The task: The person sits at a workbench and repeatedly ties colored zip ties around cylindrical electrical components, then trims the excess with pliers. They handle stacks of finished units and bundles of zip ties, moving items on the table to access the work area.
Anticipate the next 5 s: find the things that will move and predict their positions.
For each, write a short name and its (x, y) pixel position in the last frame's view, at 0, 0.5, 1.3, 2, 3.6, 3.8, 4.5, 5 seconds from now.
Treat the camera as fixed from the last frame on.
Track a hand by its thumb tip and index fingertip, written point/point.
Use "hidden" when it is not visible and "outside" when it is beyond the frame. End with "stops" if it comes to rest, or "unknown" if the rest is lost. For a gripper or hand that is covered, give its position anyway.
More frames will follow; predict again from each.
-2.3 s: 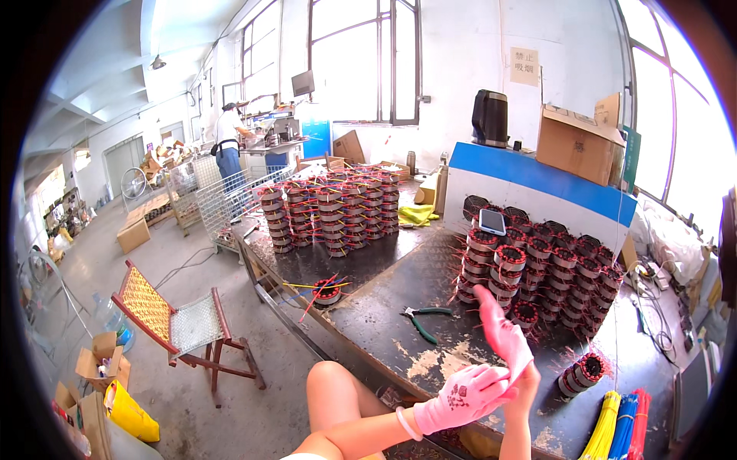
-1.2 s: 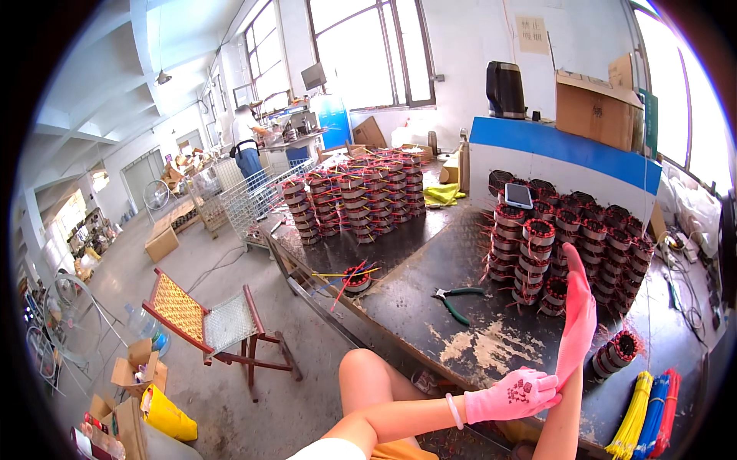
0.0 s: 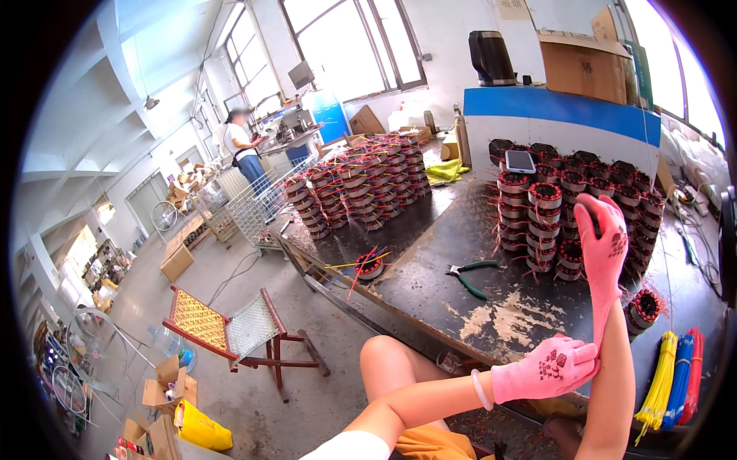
red-wound ring stator: (646, 306) (646, 306) (646, 306) (632, 306) (557, 351) (567, 344) (560, 349) (560, 349)
thin yellow wire tie: hidden hidden hidden hidden (625, 345) (506, 337) (523, 350) (521, 349)
left hand: (585, 377)/(589, 366) (592, 330)/(592, 314) (572, 361)/(580, 350) (519, 340)/(523, 320) (531, 381)/(550, 363) (540, 380)/(554, 364) (547, 357)/(557, 346) (550, 350)/(558, 341)
right hand: (573, 215)/(582, 189) (538, 273)/(549, 240) (536, 332)/(550, 281) (601, 344)/(611, 332) (621, 410)/(623, 414) (554, 386)/(561, 383) (553, 386)/(556, 383) (556, 355)/(551, 359)

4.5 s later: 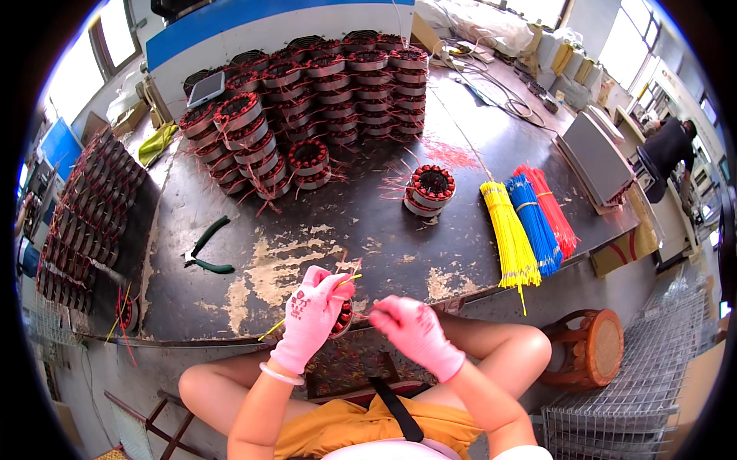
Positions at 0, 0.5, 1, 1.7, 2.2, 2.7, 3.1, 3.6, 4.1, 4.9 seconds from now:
thin yellow wire tie: (309, 302) (304, 304) (306, 304) (351, 336) (363, 355) (344, 318) (303, 307) (307, 306) stops
left hand: (343, 291)/(346, 273) (340, 284)/(344, 267) (348, 291)/(351, 278) (404, 341)/(394, 334) (407, 370)/(404, 363) (353, 327)/(351, 306) (335, 300)/(334, 286) (347, 288)/(345, 275) (347, 294)/(348, 279) (353, 298)/(354, 284)
right hand: (375, 314)/(376, 307) (354, 279)/(353, 284) (437, 259)/(414, 238) (476, 253)/(408, 192) (458, 217)/(422, 178) (365, 317)/(362, 297) (383, 287)/(381, 276) (371, 302)/(370, 301) (379, 296)/(375, 290) (376, 303)/(375, 292)

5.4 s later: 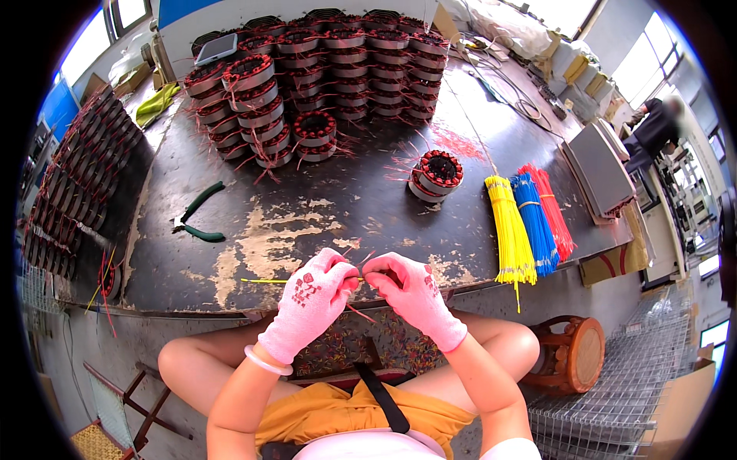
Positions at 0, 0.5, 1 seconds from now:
right hand: (372, 276)/(367, 269) (373, 285)/(375, 262) (371, 287)/(369, 295)

